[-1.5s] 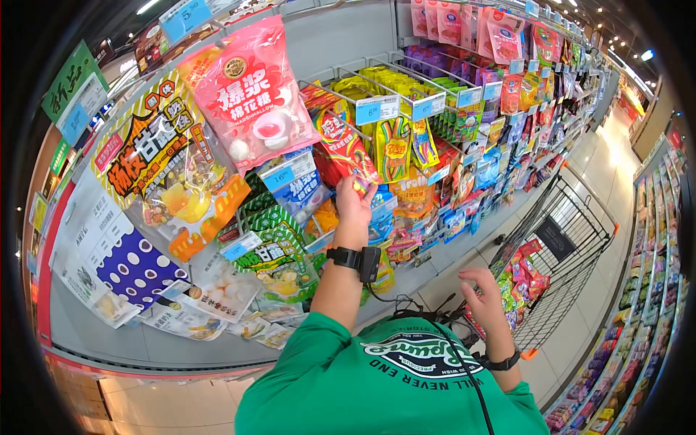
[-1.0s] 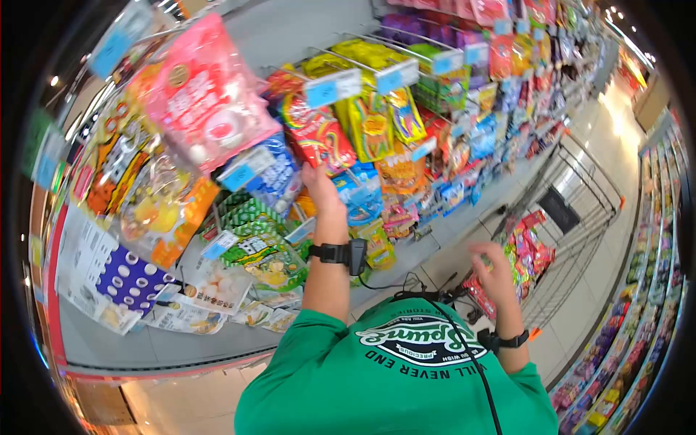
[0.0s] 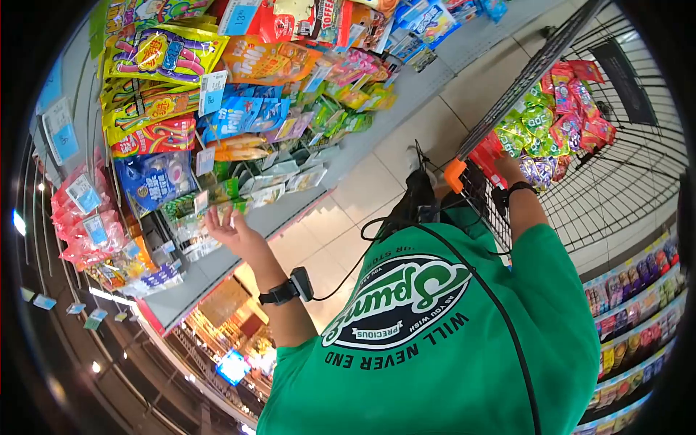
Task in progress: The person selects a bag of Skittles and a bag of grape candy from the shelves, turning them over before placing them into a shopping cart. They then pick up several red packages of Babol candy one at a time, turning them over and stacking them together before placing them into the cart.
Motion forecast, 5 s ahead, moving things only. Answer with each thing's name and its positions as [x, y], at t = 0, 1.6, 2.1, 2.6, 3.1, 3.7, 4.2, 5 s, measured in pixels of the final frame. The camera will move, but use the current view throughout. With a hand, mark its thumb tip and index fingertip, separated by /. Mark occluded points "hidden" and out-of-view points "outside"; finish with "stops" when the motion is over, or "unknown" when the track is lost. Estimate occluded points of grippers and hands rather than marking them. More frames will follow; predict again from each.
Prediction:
red Skittles bag: [488, 156] [576, 168] [187, 272] [164, 210] [162, 196] [147, 169] [166, 106] [153, 134]
left hand: [234, 214]/[208, 213] [244, 225]/[241, 210] [227, 290]/[225, 266] [176, 226]/[182, 209] [175, 212]/[181, 194] [153, 181]/[158, 167] [168, 122]/[167, 113] [170, 158]/[170, 146]
right hand: [494, 161]/[500, 150] [573, 167]/[593, 160] [230, 332]/[216, 299] [299, 281]/[300, 273] [342, 277]/[342, 268] [341, 269]/[344, 261] [411, 274]/[421, 263] [527, 185]/[531, 181]

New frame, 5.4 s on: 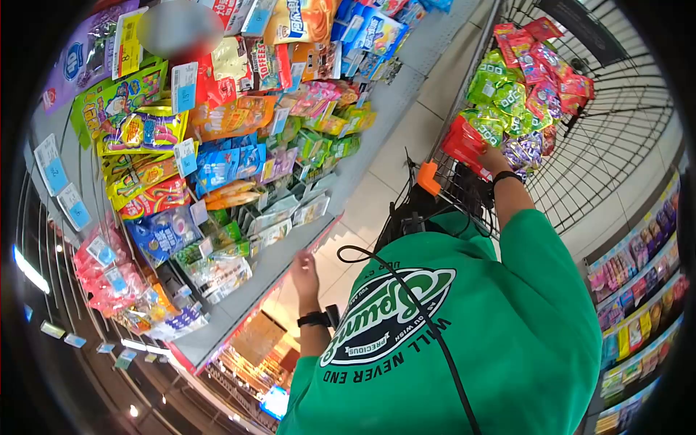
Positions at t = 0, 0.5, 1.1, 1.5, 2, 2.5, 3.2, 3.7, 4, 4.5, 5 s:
red Skittles bag: [468, 146] [474, 145] [542, 137] [235, 217] [174, 222] [179, 211] [161, 187] [147, 196] [154, 198] stops
left hand: [309, 257]/[306, 252] [326, 270]/[328, 267] [358, 253]/[369, 235] [268, 298]/[279, 246] [183, 253]/[186, 241] [182, 240]/[186, 229] [155, 217]/[155, 204] [157, 226]/[154, 224] [177, 184]/[179, 176] [173, 193]/[174, 192] [271, 234]/[270, 231]
right hand: [480, 155]/[484, 146] [487, 169]/[492, 166] [531, 154]/[530, 151] [289, 312]/[278, 300] [219, 290]/[210, 286] [216, 282]/[208, 278] [227, 292]/[220, 291] [265, 262]/[262, 257] [459, 156]/[464, 153] [498, 168]/[505, 162] [473, 157]/[479, 142]

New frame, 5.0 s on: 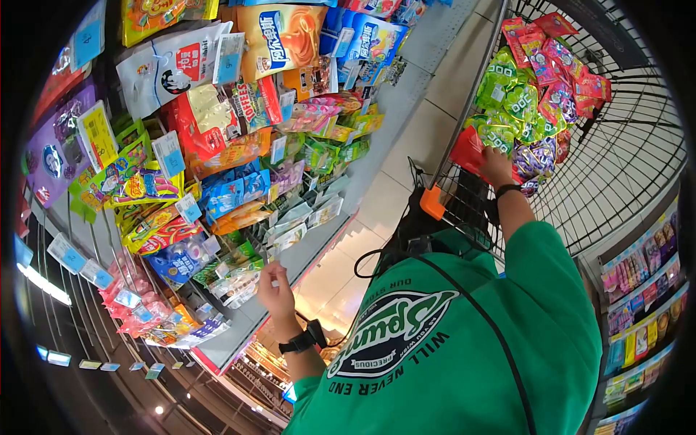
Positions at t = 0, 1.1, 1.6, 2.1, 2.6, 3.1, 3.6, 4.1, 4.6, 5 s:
red Skittles bag: [474, 152] [479, 157] [481, 159] [404, 281] [200, 284] [187, 276] [177, 260] [188, 276] [185, 277] [174, 260]
left hand: [278, 267]/[277, 264] [309, 272]/[309, 268] [309, 274]/[309, 270] [302, 326]/[275, 313] [206, 301]/[208, 289] [187, 290]/[186, 278] [176, 274]/[175, 265] [184, 289]/[182, 277] [181, 291]/[180, 278] [168, 274]/[168, 261]
right hand: [481, 168]/[488, 151] [497, 168]/[497, 159] [495, 180]/[498, 177] [385, 290]/[388, 269] [277, 349]/[270, 339] [294, 341]/[292, 335] [301, 333]/[299, 326] unknown

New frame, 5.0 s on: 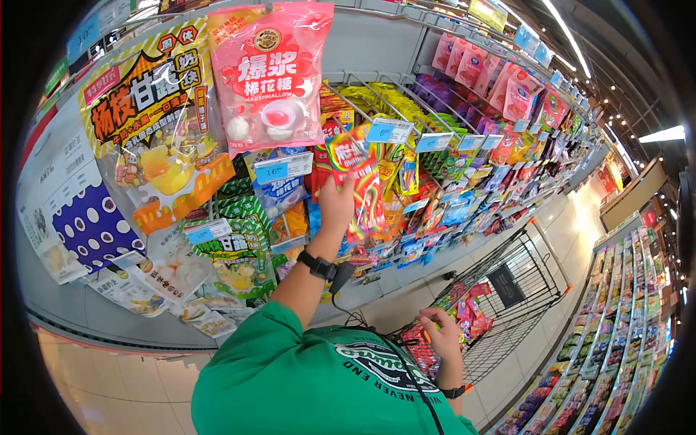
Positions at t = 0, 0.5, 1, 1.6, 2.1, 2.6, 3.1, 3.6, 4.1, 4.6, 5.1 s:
red Skittles bag: [357, 183] [335, 157] [331, 164] stops
red Skittles bag: hidden hidden hidden [414, 339] [420, 339] [496, 306] [376, 223] [367, 203] [371, 199] [365, 202] [363, 201]
left hand: [353, 173]/[349, 171] [326, 158]/[318, 156] [365, 196]/[352, 182] [391, 287]/[390, 274] [401, 282]/[403, 274] [456, 293]/[458, 279] [377, 247]/[377, 241] [364, 225]/[365, 223] [364, 222]/[366, 218] [357, 223]/[357, 219] [354, 221]/[354, 219]
right hand: [423, 319]/[423, 313] [439, 321]/[438, 317] [456, 341]/[453, 344] [423, 343]/[424, 341] [428, 351]/[427, 353] [484, 311]/[483, 310] [417, 310]/[421, 291] [417, 327]/[418, 317] [403, 276]/[406, 253] [365, 191]/[365, 165] [363, 192]/[358, 165]

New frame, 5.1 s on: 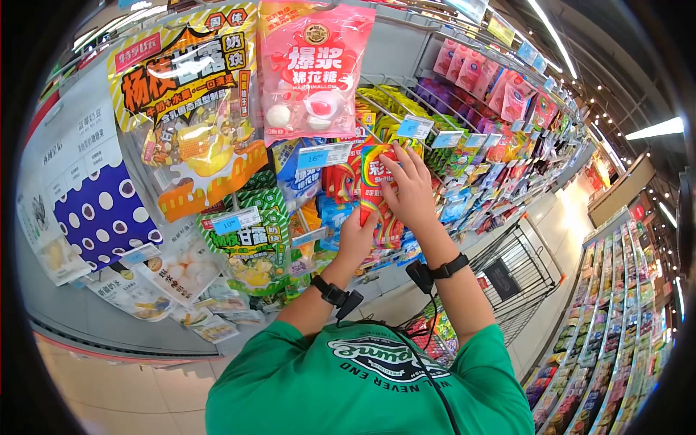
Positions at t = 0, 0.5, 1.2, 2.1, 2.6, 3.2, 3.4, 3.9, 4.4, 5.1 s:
red Skittles bag: [381, 194] [347, 174] [349, 150] [348, 157] stops
red Skittles bag: hidden hidden hidden [423, 335] [423, 331] [469, 314] [505, 283] [436, 230] [388, 201] [390, 194]
left hand: [376, 212]/[374, 210] [357, 180]/[354, 182] [364, 182]/[357, 171] [419, 231]/[418, 223] [412, 280]/[412, 273] [444, 276]/[445, 270] [492, 280]/[492, 268] [426, 226]/[428, 223] [380, 195]/[382, 193] [382, 187]/[382, 189]
right hand: [387, 183]/[385, 158] [363, 170]/[363, 141] [378, 181]/[376, 163] [432, 343]/[432, 339] [430, 336]/[430, 333] [467, 321]/[466, 322] [497, 295]/[499, 293] [450, 258]/[453, 238] [392, 201]/[394, 173] [392, 187]/[392, 158]

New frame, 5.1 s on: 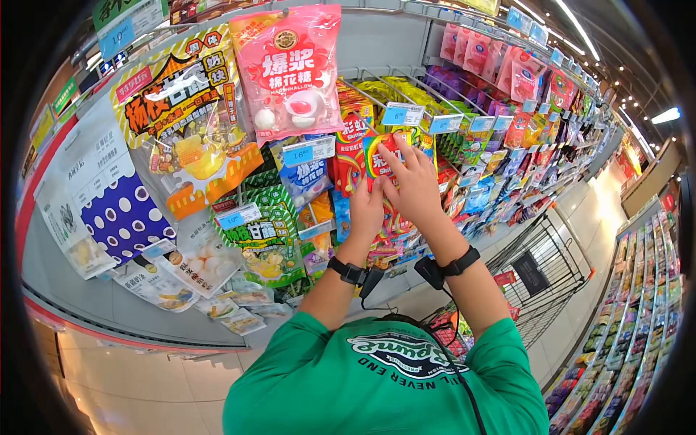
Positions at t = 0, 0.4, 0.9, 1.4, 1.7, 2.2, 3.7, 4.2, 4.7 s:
red Skittles bag: [388, 185] [385, 184] [402, 211] [436, 236] [448, 256] [450, 259] [418, 238] [392, 177] [378, 168]
left hand: [379, 178]/[382, 180] [377, 178]/[379, 178] [390, 207]/[391, 204] [418, 231]/[411, 210] [443, 254]/[441, 235] [446, 259]/[441, 245] [422, 213]/[402, 183] [388, 143]/[378, 136] [364, 128]/[353, 118]
right hand: [387, 177]/[383, 148] [385, 175]/[379, 146] [419, 173]/[420, 162] [451, 224]/[447, 233] [462, 243]/[457, 248] [462, 253]/[464, 255] [433, 206]/[430, 209] [463, 204]/[459, 195] [525, 248]/[523, 246]

